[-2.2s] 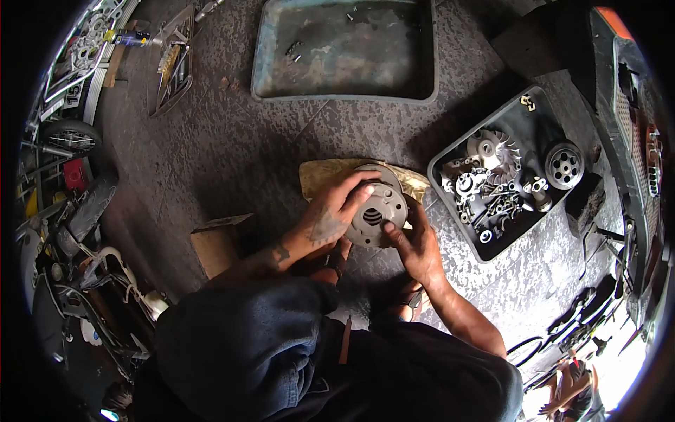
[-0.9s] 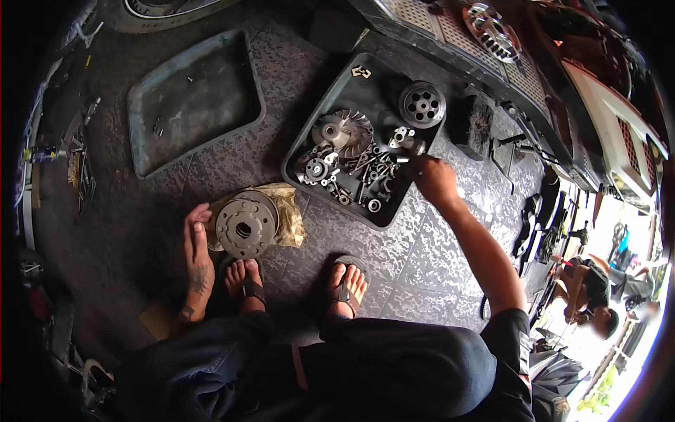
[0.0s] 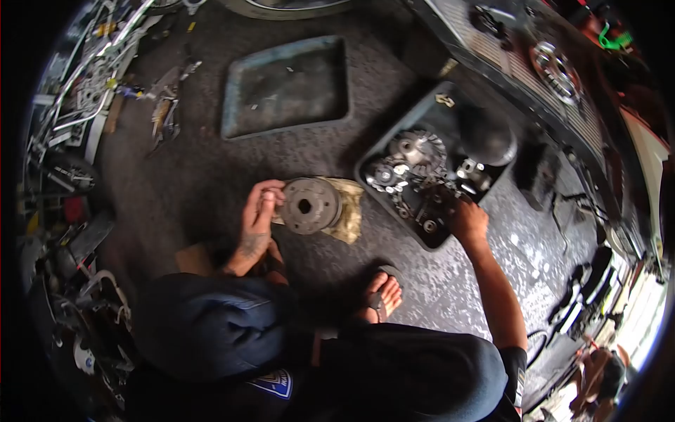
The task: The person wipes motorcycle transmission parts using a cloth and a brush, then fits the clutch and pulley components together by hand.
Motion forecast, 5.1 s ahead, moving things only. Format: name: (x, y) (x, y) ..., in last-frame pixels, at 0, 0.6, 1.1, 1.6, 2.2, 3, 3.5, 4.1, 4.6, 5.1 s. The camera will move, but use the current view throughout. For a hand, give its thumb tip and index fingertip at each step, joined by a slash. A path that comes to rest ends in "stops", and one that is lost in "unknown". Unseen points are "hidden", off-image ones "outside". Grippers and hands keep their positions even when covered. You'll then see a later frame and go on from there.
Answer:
large flat metal clutch nut: (450, 214) (338, 145) hidden hidden hidden hidden hidden hidden hidden hidden
left hand: (271, 192)/(282, 185) (266, 132)/(260, 135) (321, 156)/(311, 168) (320, 150)/(309, 186) (329, 163)/(315, 181) (325, 165)/(309, 182) (321, 164)/(314, 178) (322, 164)/(316, 178) (326, 166)/(319, 176) (331, 170)/(322, 179)
right hand: (446, 214)/(455, 210) (357, 159)/(357, 135) (355, 170)/(368, 189) (358, 187)/(350, 213) (360, 199)/(345, 227) (356, 203)/(344, 218) (354, 206)/(348, 215) (353, 212)/(346, 215) stops

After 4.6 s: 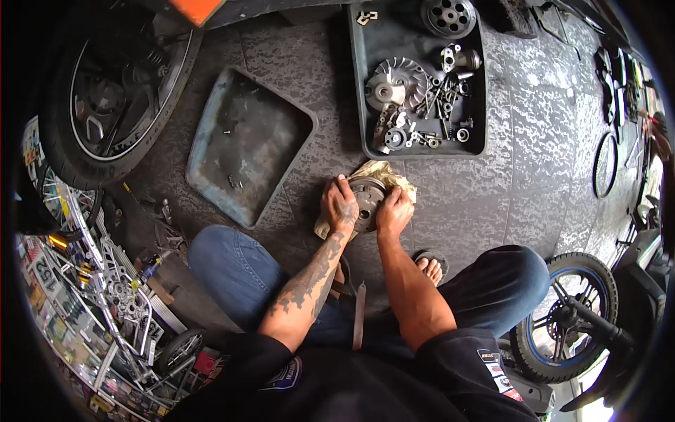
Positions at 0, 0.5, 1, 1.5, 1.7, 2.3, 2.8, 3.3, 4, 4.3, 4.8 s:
left hand: (342, 175)/(344, 182) (349, 173)/(348, 182) (346, 172)/(348, 182) (347, 170)/(347, 179) (346, 171)/(347, 179) (342, 170)/(346, 182) (338, 164)/(345, 187) (344, 168)/(346, 186) (351, 164)/(351, 182) stops
right hand: (399, 186)/(393, 191) (399, 183)/(394, 191) (390, 180)/(391, 185) (378, 178)/(388, 188) (376, 180)/(387, 190) (371, 173)/(383, 188) (371, 176)/(381, 189) (373, 180)/(379, 192) (377, 174)/(388, 189) (403, 175)/(405, 175) (418, 190)/(415, 183)

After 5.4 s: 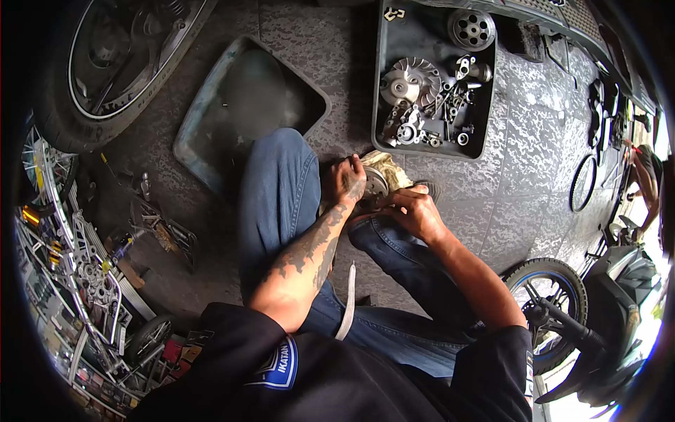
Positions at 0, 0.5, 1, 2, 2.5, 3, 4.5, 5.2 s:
large flat metal clutch nut: (392, 207) (396, 200) (373, 200) (373, 201) (373, 202) hidden (367, 201) (364, 204)
right hand: (389, 212)/(387, 205) (391, 201)/(388, 190) (373, 205)/(373, 197) (380, 202)/(383, 195) (377, 198)/(378, 193) (372, 201)/(372, 194) (362, 215)/(377, 194) (368, 210)/(374, 199)

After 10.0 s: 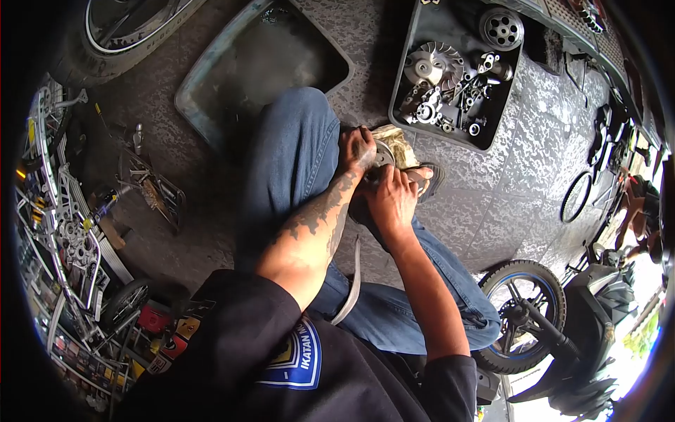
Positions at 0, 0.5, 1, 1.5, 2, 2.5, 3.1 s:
right hand: (365, 190)/(387, 173) (377, 180)/(382, 170) stops

